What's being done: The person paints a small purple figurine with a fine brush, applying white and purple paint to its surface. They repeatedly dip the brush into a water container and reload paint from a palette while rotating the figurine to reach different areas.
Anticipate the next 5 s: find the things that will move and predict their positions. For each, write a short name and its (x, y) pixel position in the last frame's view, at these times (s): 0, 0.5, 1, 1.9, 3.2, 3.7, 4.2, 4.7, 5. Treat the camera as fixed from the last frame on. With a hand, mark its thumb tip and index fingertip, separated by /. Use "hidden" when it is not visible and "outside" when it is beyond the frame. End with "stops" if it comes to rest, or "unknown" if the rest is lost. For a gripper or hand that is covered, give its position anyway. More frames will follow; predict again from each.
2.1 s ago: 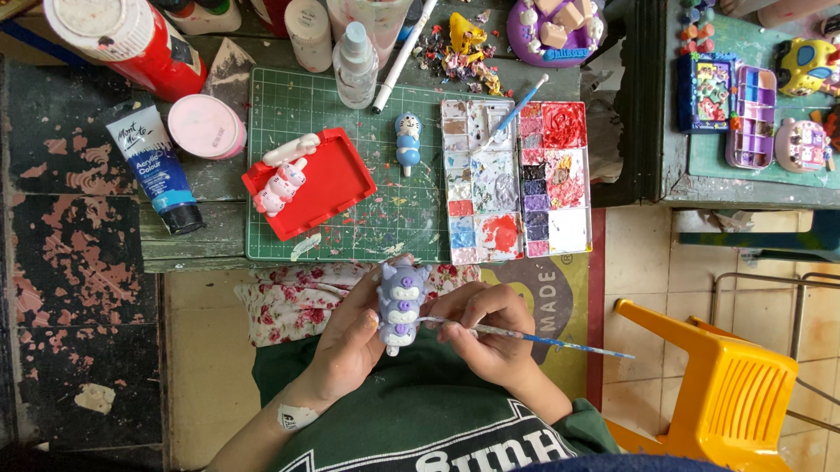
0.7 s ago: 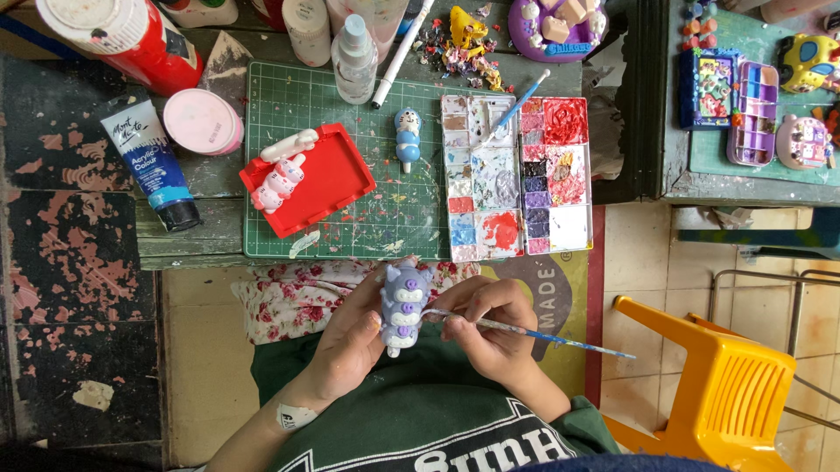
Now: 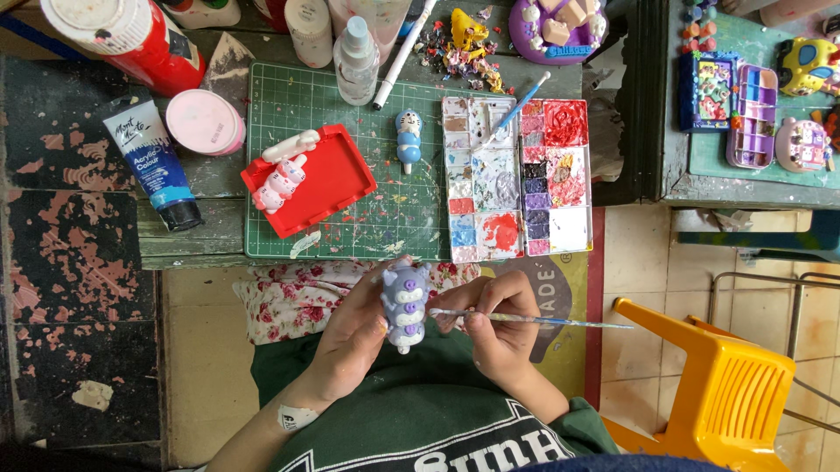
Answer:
purple and white stacked cat figurine: (406, 304) (406, 301) (406, 299) (389, 314) stops
fine blue paint-stained brush: (529, 319) (530, 324) (530, 322) (511, 362) (504, 367) stops
left hand: (381, 318)/(403, 260) (398, 331)/(390, 260) (401, 329)/(391, 258) (416, 326)/(377, 291) stops
right hand: (471, 314)/(484, 306) (465, 313)/(484, 307) (473, 314)/(488, 307) (441, 332)/(464, 330) (430, 332)/(460, 334) (429, 332)/(459, 336) (427, 335)/(459, 338) (434, 334)/(461, 337) (434, 331)/(463, 335)

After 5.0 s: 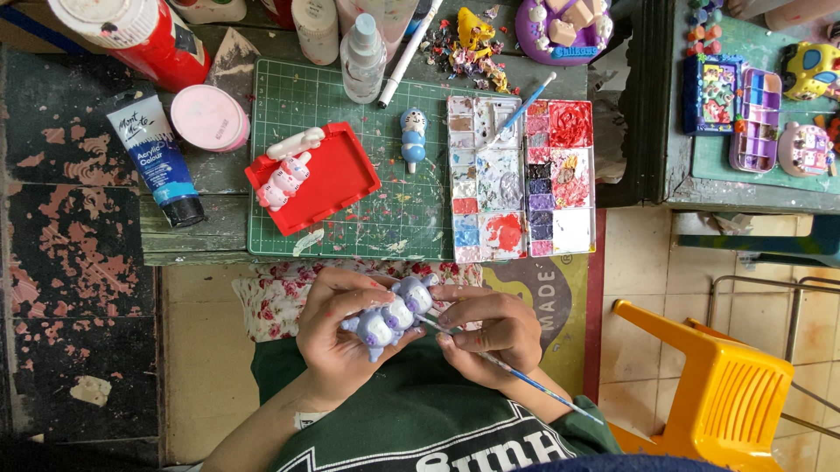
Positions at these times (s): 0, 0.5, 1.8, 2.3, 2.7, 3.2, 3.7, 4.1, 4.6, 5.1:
purple and white stacked cat figurine: (392, 313) (393, 314) (393, 314) (392, 314) (392, 312) (391, 294) (399, 283) (402, 291) (405, 304) (406, 304)
fine blue paint-stained brush: (509, 368) (509, 367) (509, 370) (508, 371) (508, 367) (528, 327) (529, 313) stops
left hand: (422, 329)/(386, 294) (422, 328)/(388, 295) (422, 328)/(386, 293) (420, 329)/(385, 295) (420, 326)/(383, 293) (399, 320)/(351, 270) (392, 312)/(382, 245) (373, 301)/(398, 257) (373, 313)/(404, 275) (376, 316)/(404, 275)
right hand: (438, 331)/(467, 335) (434, 330)/(464, 334) (433, 332)/(459, 338) (431, 336)/(459, 341) (438, 339)/(463, 342) (486, 306)/(505, 305) (482, 294)/(502, 291) (470, 302)/(486, 293) (457, 308)/(479, 304) (453, 308)/(475, 304)

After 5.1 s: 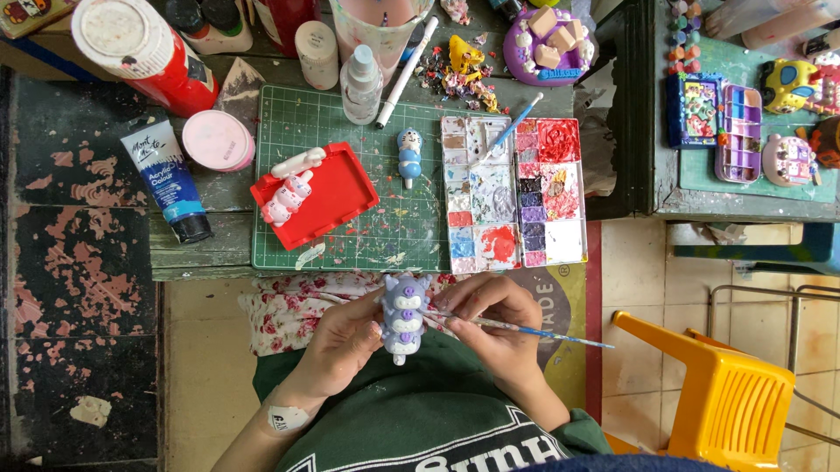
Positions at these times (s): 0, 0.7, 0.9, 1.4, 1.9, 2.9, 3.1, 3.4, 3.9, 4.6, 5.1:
purple and white stacked cat figurine: (403, 316) (405, 316) (405, 316) (406, 316) (407, 316) (408, 317) (408, 317) (406, 316) (406, 317) (407, 308) (406, 296)
fine blue paint-stained brush: (518, 328) (520, 327) (521, 327) (522, 328) (523, 326) (518, 333) (518, 333) (518, 333) (521, 333) (547, 309) (547, 294)
left hand: (374, 327)/(402, 287) (378, 327)/(403, 285) (376, 326)/(403, 286) (378, 330)/(405, 286) (377, 329)/(404, 287) (380, 331)/(403, 287) (380, 330)/(403, 287) (379, 330)/(402, 287) (379, 331)/(402, 287) (388, 327)/(399, 278) (395, 321)/(402, 266)
right hand: (449, 319)/(469, 315) (448, 316)/(470, 313) (450, 316)/(472, 310) (454, 315)/(473, 310) (458, 312)/(475, 307) (451, 322)/(473, 320) (452, 321)/(473, 319) (451, 320)/(473, 318) (452, 318)/(473, 317) (514, 283)/(526, 282) (527, 276)/(524, 278)

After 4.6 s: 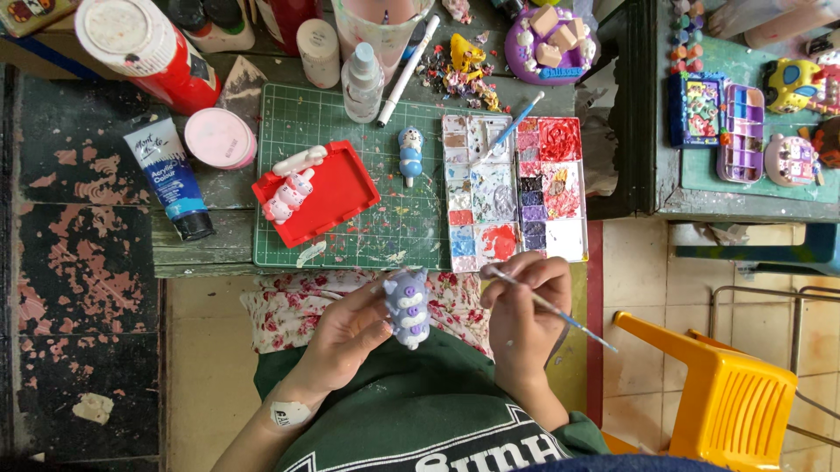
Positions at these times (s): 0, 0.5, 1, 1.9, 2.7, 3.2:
purple and white stacked cat figurine: (408, 307) (407, 295) (398, 283) (394, 289) (353, 254) (363, 254)
fine blue paint-stained brush: (549, 307) (548, 292) (529, 305) (483, 351) (518, 312) (524, 292)
left hand: (389, 326)/(400, 277) (396, 319)/(404, 264) (399, 312)/(386, 258) (405, 313)/(368, 280) (333, 261)/(359, 242) (344, 259)/(367, 232)
right hand: (515, 281)/(527, 280) (528, 274)/(525, 276) (481, 290)/(491, 284) (418, 337)/(435, 335) (467, 290)/(482, 289) (473, 273)/(485, 264)

